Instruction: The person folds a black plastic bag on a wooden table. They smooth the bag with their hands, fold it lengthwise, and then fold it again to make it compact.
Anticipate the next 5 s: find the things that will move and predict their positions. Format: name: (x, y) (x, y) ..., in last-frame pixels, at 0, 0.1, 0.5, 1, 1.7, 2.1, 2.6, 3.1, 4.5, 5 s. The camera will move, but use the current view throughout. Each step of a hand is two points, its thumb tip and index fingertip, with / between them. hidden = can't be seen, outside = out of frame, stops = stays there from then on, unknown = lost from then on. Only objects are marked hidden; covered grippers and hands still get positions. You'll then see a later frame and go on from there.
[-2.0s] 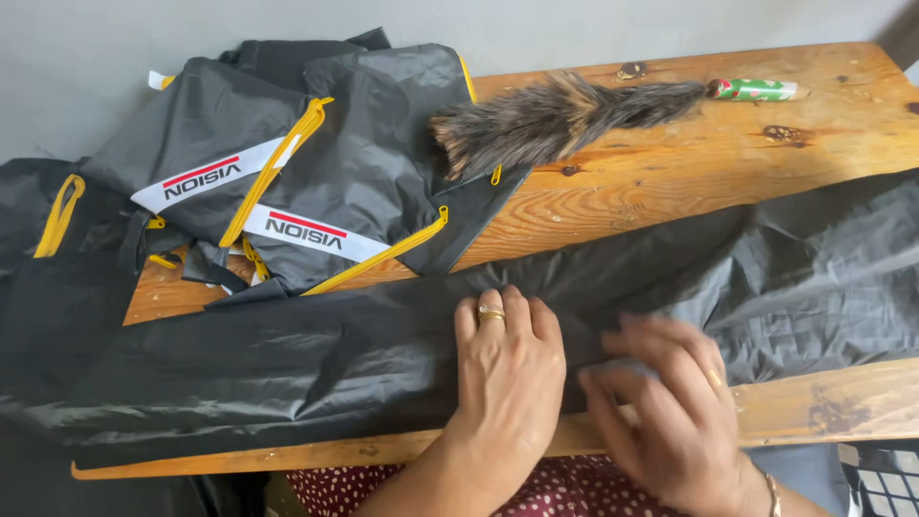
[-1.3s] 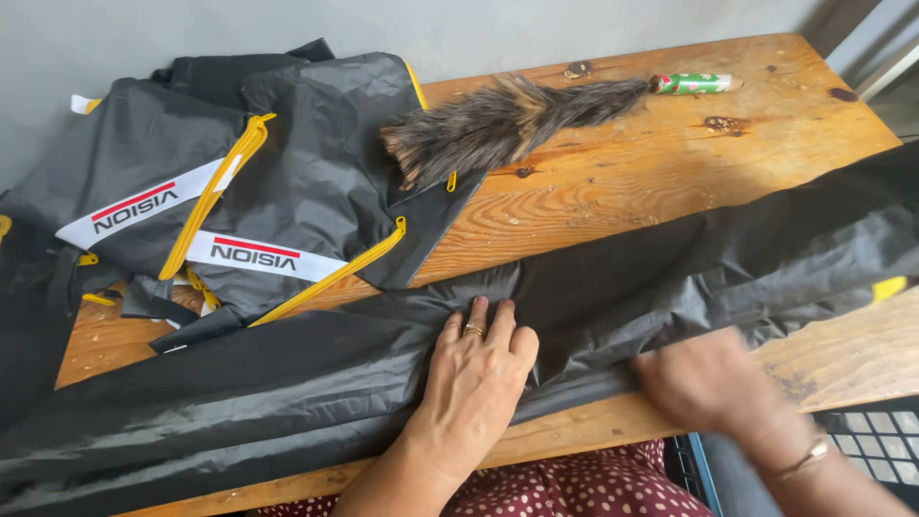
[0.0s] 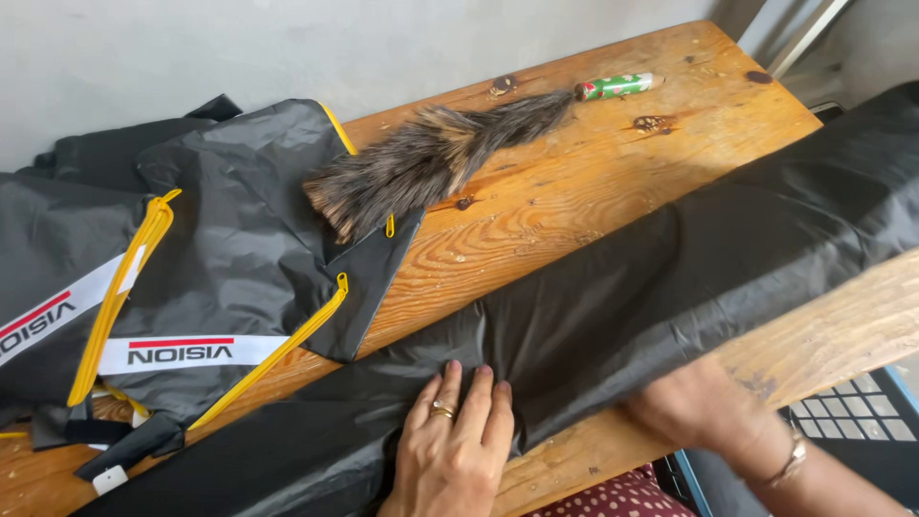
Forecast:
long black plastic bag: (503, 352) (504, 353) (482, 363) (472, 379) (477, 388) (473, 381) (464, 390) (459, 400) (455, 411) (443, 415)
left hand: (491, 405)/(502, 386) (497, 408)/(507, 389) (513, 466)/(508, 400) (557, 392)/(507, 324) (599, 436)/(529, 314) (585, 404)/(531, 323) (582, 421)/(530, 333) (536, 401)/(544, 374) (556, 460)/(521, 382) (493, 402)/(462, 340)
right hand: (536, 433)/(558, 429) (533, 436)/(549, 425) (526, 470)/(524, 440) (536, 471)/(550, 478) (532, 438)/(553, 435) (608, 365)/(615, 340) (590, 403)/(627, 415) (649, 369)/(621, 363) (545, 422)/(541, 321) (453, 510)/(438, 379)

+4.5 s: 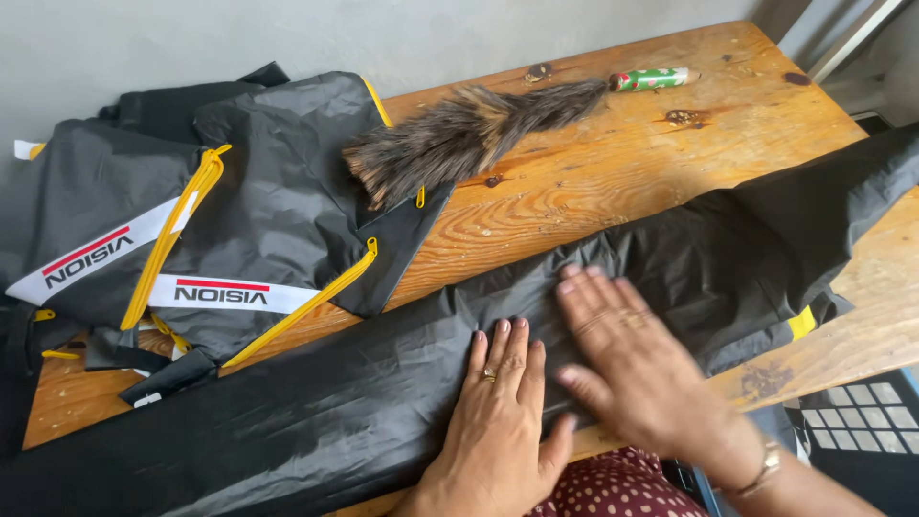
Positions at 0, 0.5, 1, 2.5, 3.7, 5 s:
long black plastic bag: (474, 366) (463, 367) (464, 367) (493, 340) (437, 358) (407, 379)
left hand: (568, 419)/(539, 345) (510, 365)/(485, 302) (502, 365)/(466, 306) (518, 397)/(529, 409) (519, 395)/(494, 364) (526, 316)/(434, 273)
right hand: (560, 381)/(562, 286) (471, 445)/(462, 328) (644, 311)/(677, 235) (590, 397)/(611, 399) (559, 307)/(556, 241) (548, 324)/(552, 238)

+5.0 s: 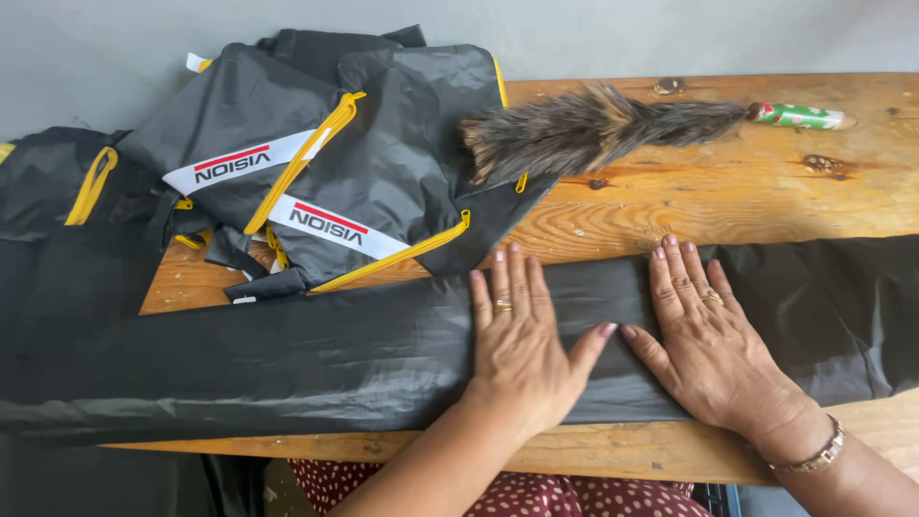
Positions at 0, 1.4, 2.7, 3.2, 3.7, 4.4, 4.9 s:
long black plastic bag: (474, 349) (468, 346) (505, 339) (514, 342) (503, 345) (478, 359) (464, 359)
left hand: (611, 323)/(528, 256) (564, 345)/(525, 270) (611, 339)/(553, 259) (608, 340)/(568, 262) (609, 351)/(566, 268) (625, 376)/(583, 288) (623, 379)/(572, 289)
right hand: (626, 338)/(655, 255) (625, 343)/(657, 256) (623, 339)/(661, 257) (627, 339)/(660, 257) (651, 336)/(677, 253) (580, 369)/(608, 286) (628, 363)/(639, 278)

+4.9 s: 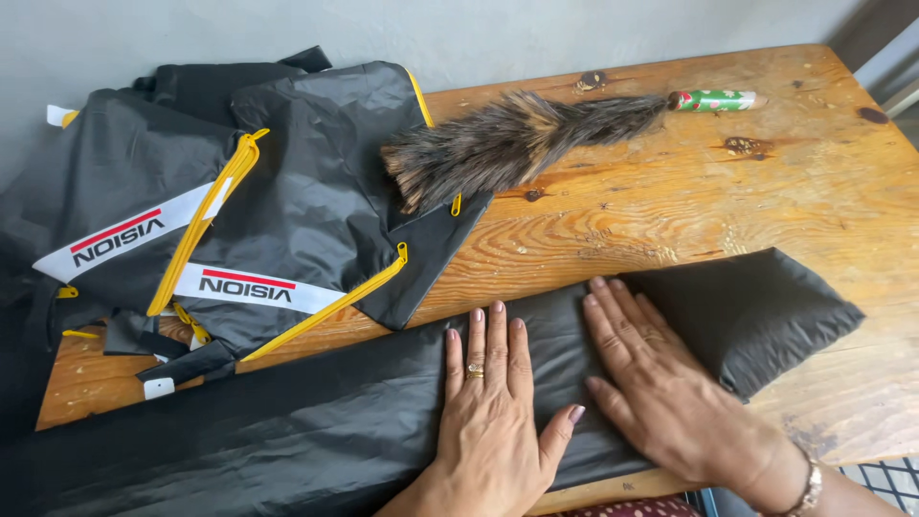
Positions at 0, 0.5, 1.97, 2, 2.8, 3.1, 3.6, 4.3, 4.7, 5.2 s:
long black plastic bag: (416, 416) (423, 418) (396, 418) (396, 418) (393, 418) (390, 418) (380, 433) (385, 439) (378, 432) (395, 432)
left hand: (583, 407)/(518, 320) (560, 412)/(531, 328) (586, 404)/(541, 318) (587, 403)/(542, 318) (578, 402)/(549, 320) (588, 400)/(542, 318) (592, 404)/(531, 315) (525, 393)/(485, 310) (523, 394)/(485, 311) (508, 397)/(485, 309)
right hand: (586, 388)/(583, 301) (541, 426)/(547, 324) (551, 419)/(555, 321) (561, 411)/(565, 314) (551, 468)/(540, 347) (598, 378)/(606, 287) (593, 390)/(624, 294) (547, 444)/(543, 355) (609, 387)/(622, 303) (519, 469)/(511, 382)

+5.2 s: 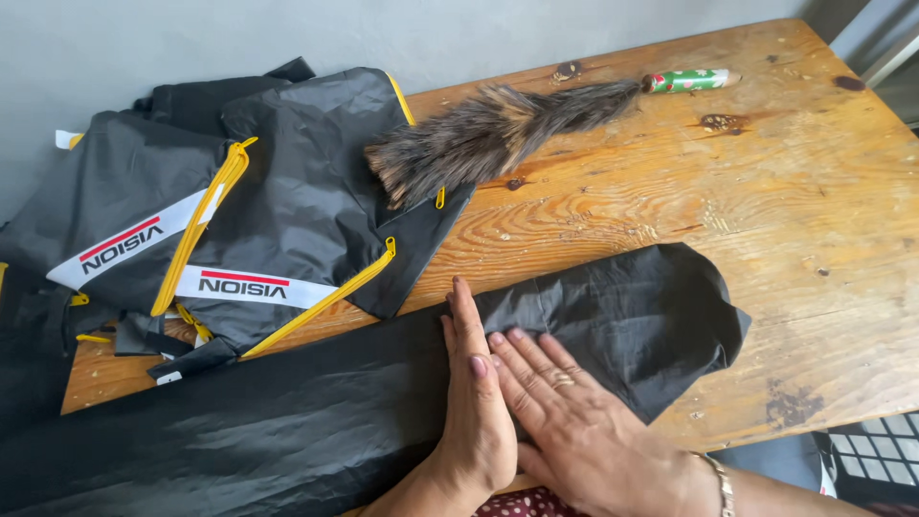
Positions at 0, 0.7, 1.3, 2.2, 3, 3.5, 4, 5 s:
long black plastic bag: (381, 409) (388, 408) (380, 411) (408, 398) (479, 369) (512, 377) (566, 379) (555, 378)
left hand: (478, 365)/(461, 290) (507, 365)/(477, 291) (551, 363)/(510, 294) (553, 406)/(488, 320) (561, 427)/(468, 352) (591, 450)/(473, 358) (551, 393)/(456, 322) (568, 387)/(512, 314)
right hand: (506, 443)/(491, 358) (511, 434)/(493, 355) (611, 345)/(642, 263) (581, 418)/(539, 334) (522, 399)/(497, 335) (558, 377)/(537, 318) (613, 393)/(577, 332) (573, 387)/(567, 310)

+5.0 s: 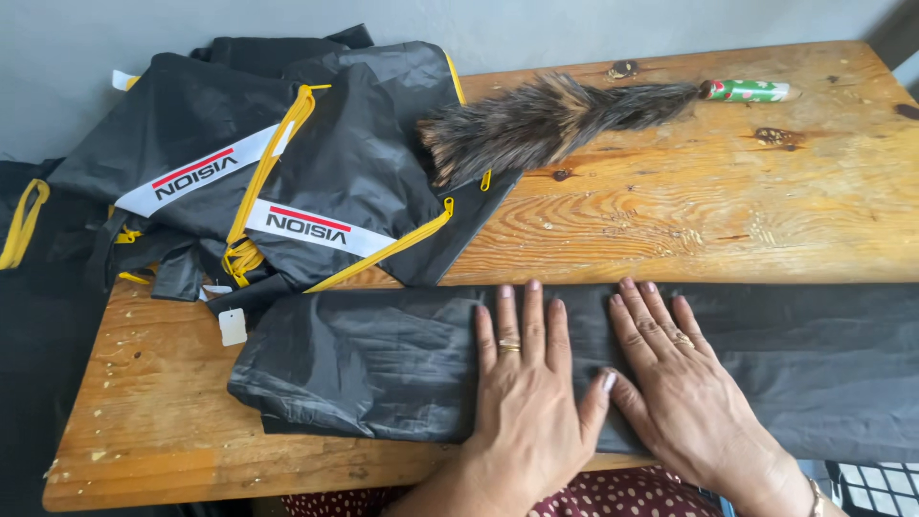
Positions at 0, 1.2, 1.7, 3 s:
long black plastic bag: (596, 368) (593, 365) (602, 356) (577, 330)
left hand: (612, 377)/(560, 299) (598, 379)/(542, 292) (617, 450)/(570, 322) (535, 377)/(545, 345)
right hand: (609, 379)/(612, 302) (620, 418)/(619, 328) (749, 388)/(778, 296) (616, 424)/(607, 337)

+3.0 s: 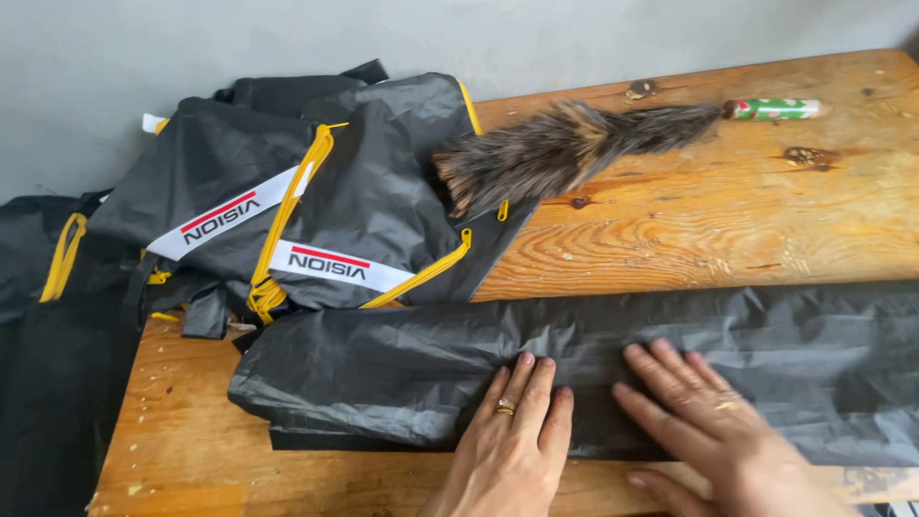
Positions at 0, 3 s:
long black plastic bag: (596, 376) (641, 397)
right hand: (638, 474)/(626, 386) (504, 508)/(509, 463)

